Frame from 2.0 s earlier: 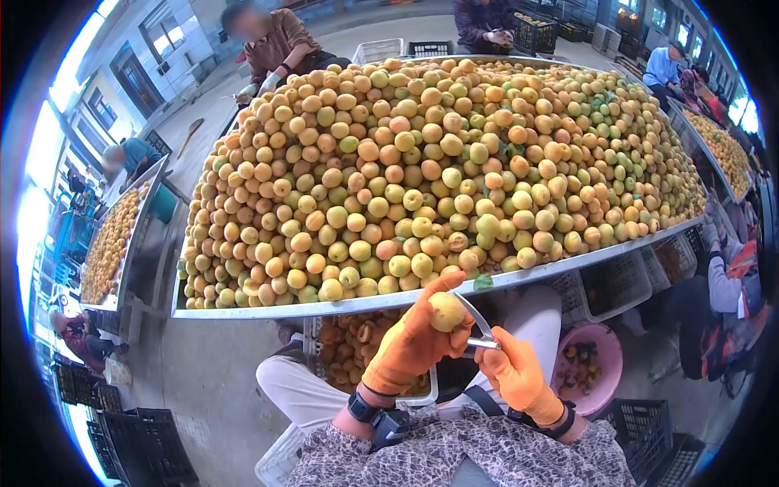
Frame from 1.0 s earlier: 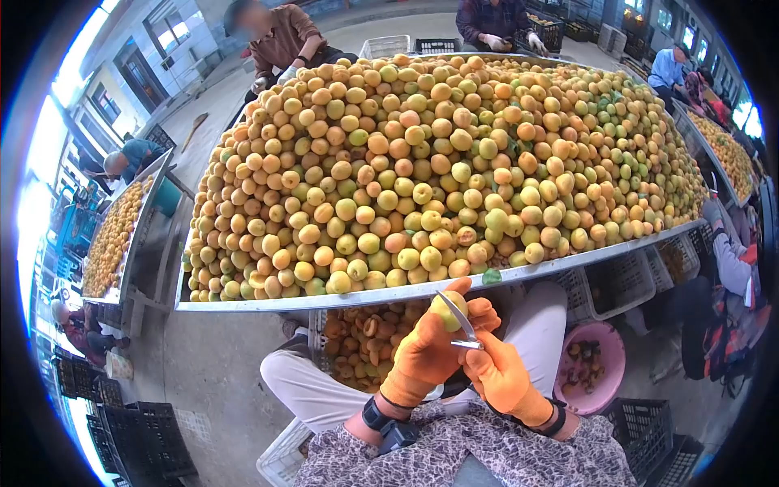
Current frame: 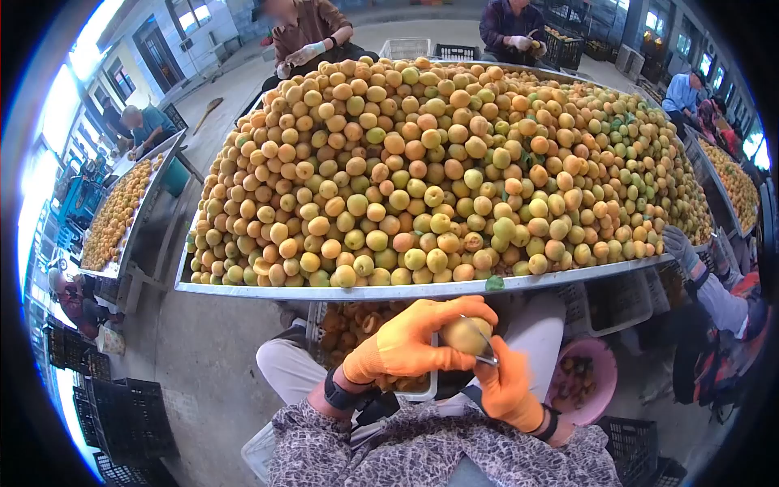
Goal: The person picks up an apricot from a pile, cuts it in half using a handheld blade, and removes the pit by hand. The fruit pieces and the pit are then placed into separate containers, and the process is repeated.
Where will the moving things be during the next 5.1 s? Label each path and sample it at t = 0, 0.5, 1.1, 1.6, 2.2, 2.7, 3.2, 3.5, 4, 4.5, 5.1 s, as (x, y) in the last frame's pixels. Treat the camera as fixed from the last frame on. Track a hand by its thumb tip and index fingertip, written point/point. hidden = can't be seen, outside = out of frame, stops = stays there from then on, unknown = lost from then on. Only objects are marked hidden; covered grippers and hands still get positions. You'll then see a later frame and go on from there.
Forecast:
curved knife with red handle: (488, 349) (495, 369) (508, 370) (510, 359) (556, 324) (484, 330) (515, 286) (517, 297) (470, 310) (457, 320) (404, 317)
yellow-green apricot: (466, 337) (475, 360) (492, 363) (501, 350) (443, 301) (475, 335) (485, 317) (487, 325) (445, 341) (438, 343) (340, 361)
left hand: (475, 372)/(490, 315) (482, 391)/(497, 343) (494, 405)/(518, 340) (514, 387)/(521, 332) (456, 310)/(460, 284) (480, 337)/(480, 308) (468, 306)/(465, 289) (416, 306)/(436, 317) (422, 340)/(429, 349) (433, 340)/(430, 344) (350, 358)/(350, 333)
right hand: (472, 366)/(474, 340) (481, 378)/(472, 351) (482, 383)/(482, 361) (487, 372)/(484, 351) (515, 346)/(524, 332) (463, 352)/(470, 310) (508, 307)/(482, 299) (516, 328)/(479, 303) (443, 345)/(435, 332) (434, 362)/(433, 332) (382, 354)/(381, 321)

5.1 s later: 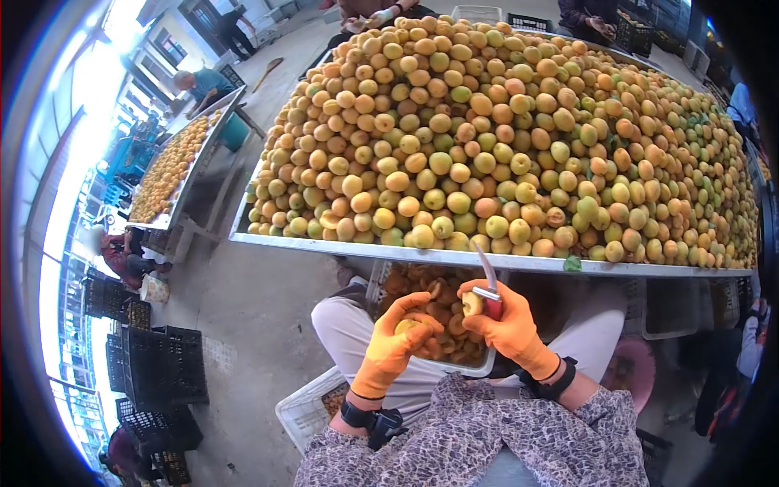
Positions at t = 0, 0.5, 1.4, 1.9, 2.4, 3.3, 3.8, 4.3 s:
curved knife with red handle: (491, 287) (462, 329) (596, 299) (613, 306) (609, 299) (549, 289) (536, 301) (533, 308)
yellow-green apricot: (413, 329) (429, 337) hidden hidden hidden hidden hidden hidden
yellow apricot: hidden hidden hidden hidden (533, 176) (513, 262) (507, 295) (507, 300)
left hand: (425, 327)/(425, 298) (451, 342)/(438, 293) (515, 219)/(517, 205) (550, 186)/(549, 174) (530, 193)/(538, 182) (488, 259)/(521, 243) (491, 300)/(511, 271) (500, 308)/(508, 274)
right hand: (462, 326)/(464, 290) (457, 342)/(457, 324) (588, 316)/(585, 311) (606, 324)/(604, 318) (603, 316)/(601, 309) (553, 304)/(533, 313) (529, 321)/(524, 319) (518, 315)/(522, 307)

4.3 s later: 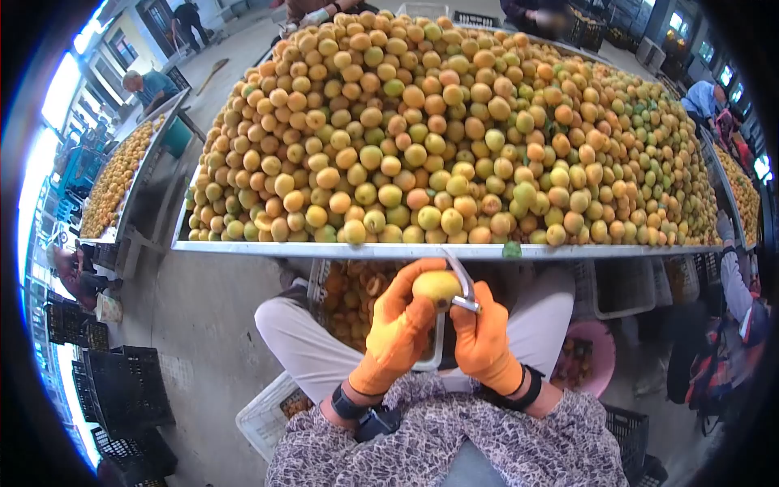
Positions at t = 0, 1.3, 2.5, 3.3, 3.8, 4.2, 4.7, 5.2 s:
curved knife with red handle: (466, 295) (466, 309) (469, 313) (456, 325) (459, 333) (488, 356) (490, 353) (487, 350)
yellow apricot: (437, 289) (440, 283) (423, 285) (432, 309) (437, 323) (459, 345) stops
left hand: (427, 297)/(437, 262) (426, 289)/(459, 260) (393, 291)/(435, 261) (414, 319)/(455, 284) (425, 335)/(455, 295) (448, 384)/(480, 309) (471, 396)/(486, 307) (468, 384)/(483, 314)
right hand: (450, 303)/(455, 295) (467, 330)/(468, 324) (469, 332)/(456, 340) (450, 349)/(456, 345) (443, 355)/(456, 341) (451, 365)/(453, 337) (459, 362)/(455, 336) (457, 355)/(462, 334)

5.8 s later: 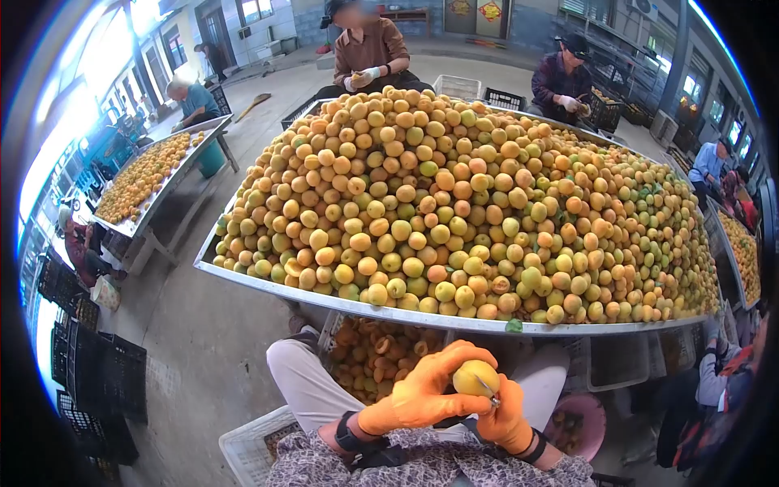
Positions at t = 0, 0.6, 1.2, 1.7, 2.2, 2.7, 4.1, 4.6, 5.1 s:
curved knife with red handle: (493, 394) (529, 367) (498, 362) (520, 331) (509, 347) (502, 357) (549, 335) (584, 357) (578, 314)
yellow apricot: (475, 380) (464, 350) (481, 369) (494, 351) (479, 370) (471, 384) hidden hidden hidden
yellow-orange apricot: hidden hidden hidden hidden hidden hidden hidden (536, 176) (538, 229)
left hand: (488, 416)/(494, 367) (468, 352)/(471, 322) (474, 349)/(483, 340) (446, 346)/(459, 330) (457, 391)/(466, 358) (466, 401)/(479, 367) (497, 312)/(499, 303) (526, 210)/(538, 188) (543, 235)/(532, 219)
right hand: (471, 397)/(482, 384) (495, 386)/(509, 366) (471, 383)/(477, 352) (525, 349)/(484, 337) (494, 377)/(464, 356) (476, 369)/(459, 369) (540, 347)/(541, 346) (578, 364)/(577, 359) (579, 322)/(567, 324)

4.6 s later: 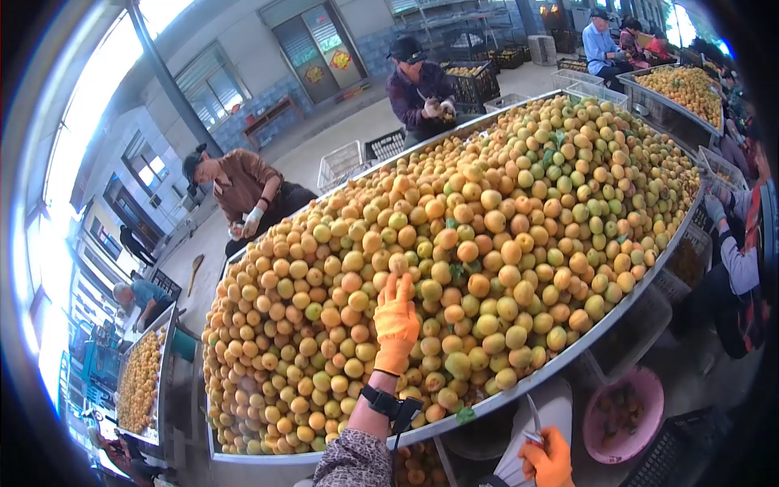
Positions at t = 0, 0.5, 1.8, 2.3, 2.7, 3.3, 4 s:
curved knife with red handle: (537, 432) (491, 417) outside (403, 462) (441, 468) outside outside
yellow-orange apricot: (398, 264) (394, 364) outside (378, 477) (365, 474) outside outside
left hand: (410, 305)/(407, 276) (399, 372)/(395, 342) outside/(368, 478) (384, 477)/(391, 462) (346, 467)/(380, 452) outside/(390, 478) outside
right hand: (527, 447)/(529, 435) (487, 434)/(484, 428) outside (402, 475)/(405, 468) (442, 483)/(451, 473) outside outside

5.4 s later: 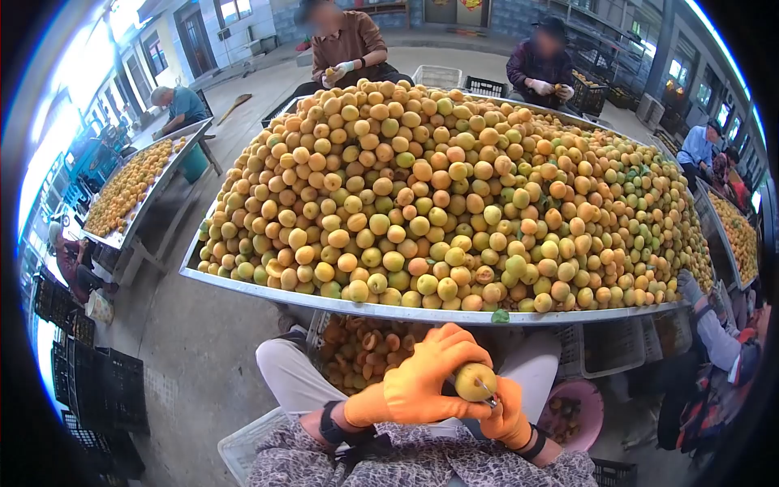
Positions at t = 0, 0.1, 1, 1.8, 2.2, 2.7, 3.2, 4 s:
curved knife with red handle: (491, 397) (491, 393) (474, 363) (510, 324) (436, 334) (446, 360) (410, 364) (530, 340)
yellow-orange apricot: (475, 382) (471, 377) (465, 372) (463, 348) (361, 362) (407, 365) (415, 367) hidden
left hand: (484, 408)/(488, 362) (487, 415)/(490, 363) (471, 377)/(477, 345) (441, 332)/(459, 334) (338, 331)/(372, 345) (384, 332)/(407, 364) (401, 328)/(427, 354) (463, 236)/(463, 225)
right hand: (480, 403)/(469, 390) (488, 402)/(476, 388) (455, 390)/(466, 343) (508, 342)/(477, 329) (414, 355)/(420, 329) (417, 380)/(423, 352) (423, 381)/(419, 359) (520, 348)/(525, 344)

